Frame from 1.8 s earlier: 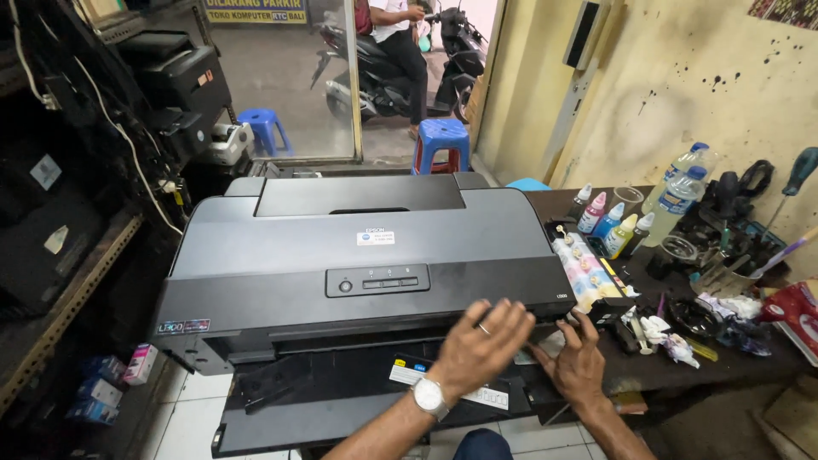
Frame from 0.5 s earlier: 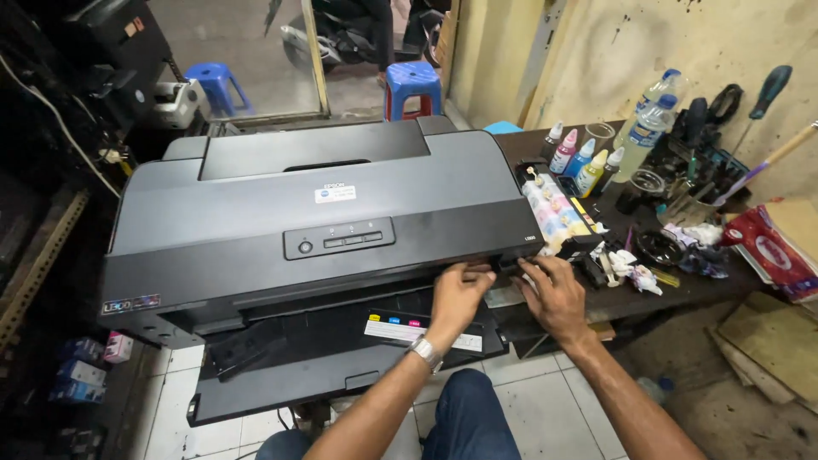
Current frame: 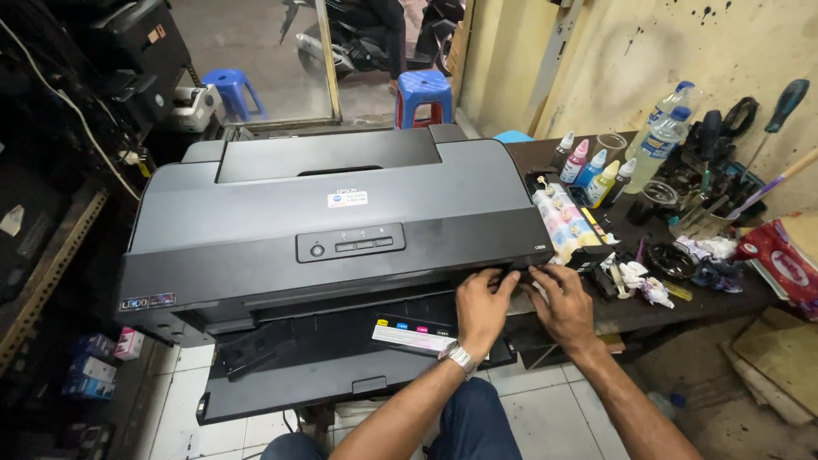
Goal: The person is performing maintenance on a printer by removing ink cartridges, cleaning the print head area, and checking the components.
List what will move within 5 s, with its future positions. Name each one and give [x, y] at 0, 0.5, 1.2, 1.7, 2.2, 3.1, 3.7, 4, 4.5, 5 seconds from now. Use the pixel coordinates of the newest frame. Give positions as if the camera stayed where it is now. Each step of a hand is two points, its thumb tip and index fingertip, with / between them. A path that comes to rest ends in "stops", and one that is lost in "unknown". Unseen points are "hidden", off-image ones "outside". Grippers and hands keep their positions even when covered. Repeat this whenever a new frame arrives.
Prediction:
small black plastic corner cover: [521, 275] [522, 273] [516, 277] [516, 277] [519, 273] [525, 273] [524, 302] [528, 305] [521, 280] [521, 273]
left hand: [516, 273]/[502, 272] [516, 271]/[504, 272] [559, 426]/[555, 404] [501, 424]/[496, 411] [510, 268]/[497, 268] [518, 268]/[504, 267] [522, 300]/[515, 288] [529, 306]/[510, 291] [523, 281]/[501, 271] [510, 277]/[511, 270]
right hand: [530, 286]/[533, 269] [528, 285]/[532, 271] [526, 284]/[532, 271] [525, 286]/[531, 276] [528, 280]/[532, 273] [532, 262]/[548, 262] [546, 295]/[553, 289] [545, 300]/[555, 293] [534, 274]/[546, 269] [533, 264]/[550, 258]

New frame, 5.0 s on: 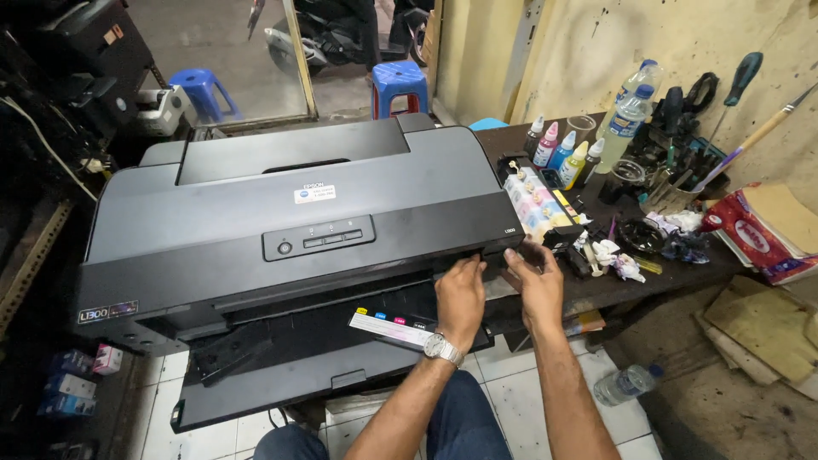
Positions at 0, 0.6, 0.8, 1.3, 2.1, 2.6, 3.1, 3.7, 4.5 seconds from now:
flat black plastic corner cover: [231, 356] [231, 356] [231, 356] [231, 356] [231, 356] [231, 356] [223, 368] [268, 407] [178, 402]
left hand: [482, 263]/[484, 257] [477, 272]/[481, 261] [477, 273]/[478, 263] [480, 269]/[473, 270] [429, 299]/[437, 285] [323, 359]/[323, 348] [262, 371]/[237, 355] outside/[288, 439] [154, 437]/[160, 421]
right hand: [504, 249]/[521, 242] [505, 250]/[516, 243] [505, 252]/[515, 245] [492, 266]/[515, 252] [518, 271]/[540, 267] [497, 274]/[499, 271] [504, 384]/[506, 384] [340, 412]/[330, 404] [160, 409]/[196, 380]

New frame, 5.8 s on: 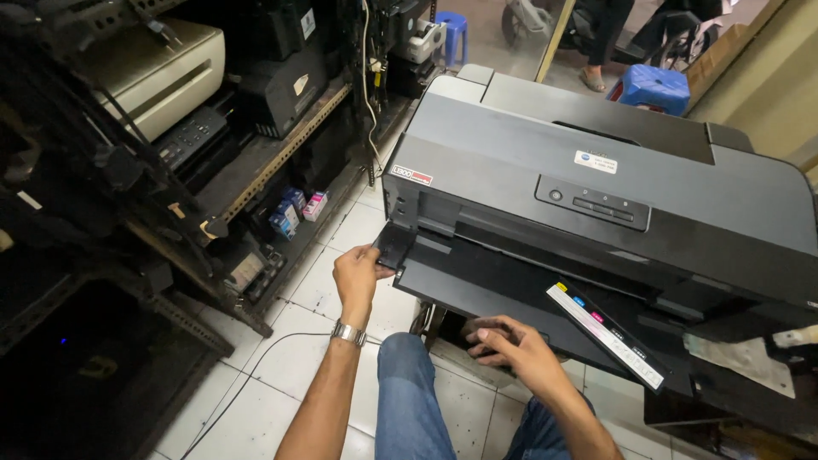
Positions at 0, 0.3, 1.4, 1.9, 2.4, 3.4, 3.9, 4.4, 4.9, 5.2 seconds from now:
flat black plastic corner cover: [394, 244] [392, 243] [383, 224] [390, 206] [394, 191] [397, 193] [399, 200] [398, 192] [400, 197] [399, 200]
left hand: [375, 251]/[377, 246] [379, 241]/[381, 237] [370, 226]/[379, 230] [384, 207]/[379, 221] [383, 206]/[382, 200] [392, 211]/[381, 189] [395, 215]/[384, 196] [394, 206]/[378, 185] [391, 204]/[380, 188] [393, 207]/[383, 192]
right hand: [480, 332]/[469, 326] [450, 317]/[448, 302] [395, 260]/[404, 231] [401, 244]/[412, 219] [409, 221]/[419, 206] [411, 214]/[413, 211] stops

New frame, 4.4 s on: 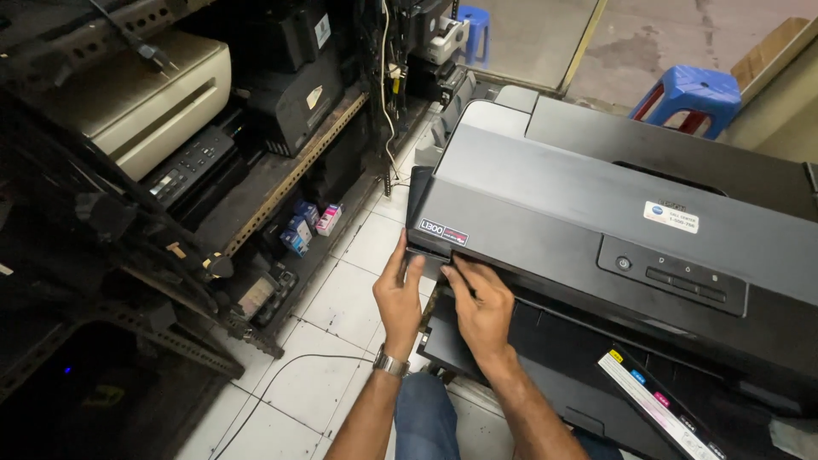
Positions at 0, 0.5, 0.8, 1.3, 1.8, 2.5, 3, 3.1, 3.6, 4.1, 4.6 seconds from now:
flat black plastic corner cover: [428, 257] [429, 259] [428, 258] [427, 262] [427, 260] [426, 279] [417, 298] [419, 300] [415, 297] [418, 294] [425, 284]
left hand: [421, 261]/[402, 235] [416, 255]/[403, 235] [417, 254]/[406, 235] [428, 277]/[413, 247] [426, 274]/[409, 246] [453, 282]/[402, 247] [450, 305]/[393, 289] [454, 305]/[394, 295] [445, 302]/[396, 301] [448, 297]/[404, 296] [452, 288]/[406, 275]
right hand: [445, 269]/[449, 260] [446, 268]/[447, 263] [443, 269]/[446, 264] [444, 271]/[452, 262] [445, 271]/[454, 259] [456, 296]/[445, 278] [486, 332]/[478, 317] [467, 334]/[461, 312] [448, 319]/[441, 301] [449, 326]/[445, 303] [457, 332]/[455, 305]

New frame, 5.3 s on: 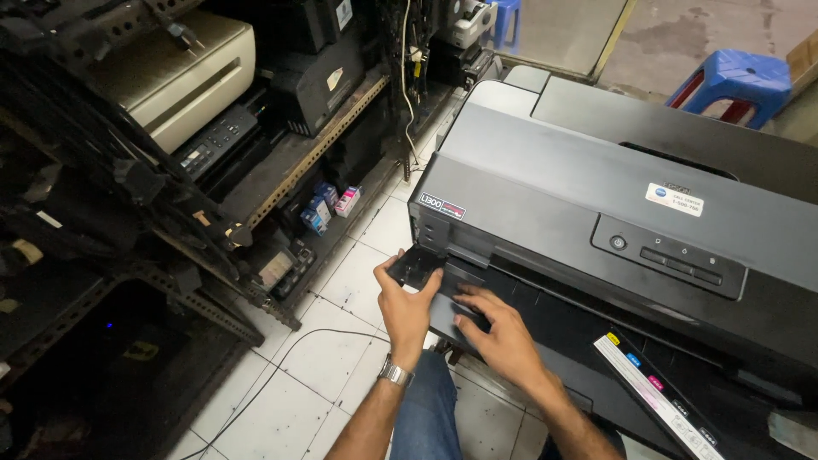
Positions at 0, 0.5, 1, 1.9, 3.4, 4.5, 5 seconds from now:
flat black plastic corner cover: [417, 267] [425, 252] [427, 239] [429, 232] [428, 226] [426, 232] [429, 234]
left hand: [439, 271]/[400, 261] [448, 249]/[404, 241] [450, 242]/[404, 230] [459, 250]/[405, 209] [434, 237]/[416, 201] [417, 237]/[409, 212] [429, 222]/[421, 198]
right hand: [457, 318]/[453, 298] [456, 314]/[452, 296] [456, 316]/[451, 299] [464, 234]/[479, 180] [440, 240]/[476, 182] stops

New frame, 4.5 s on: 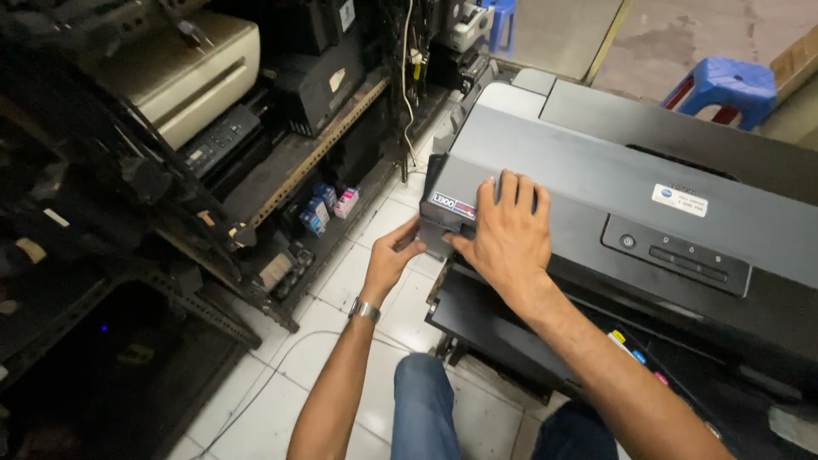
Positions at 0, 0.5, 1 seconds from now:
left hand: [426, 240]/[418, 216] [439, 225]/[431, 202] [440, 255]/[419, 212]

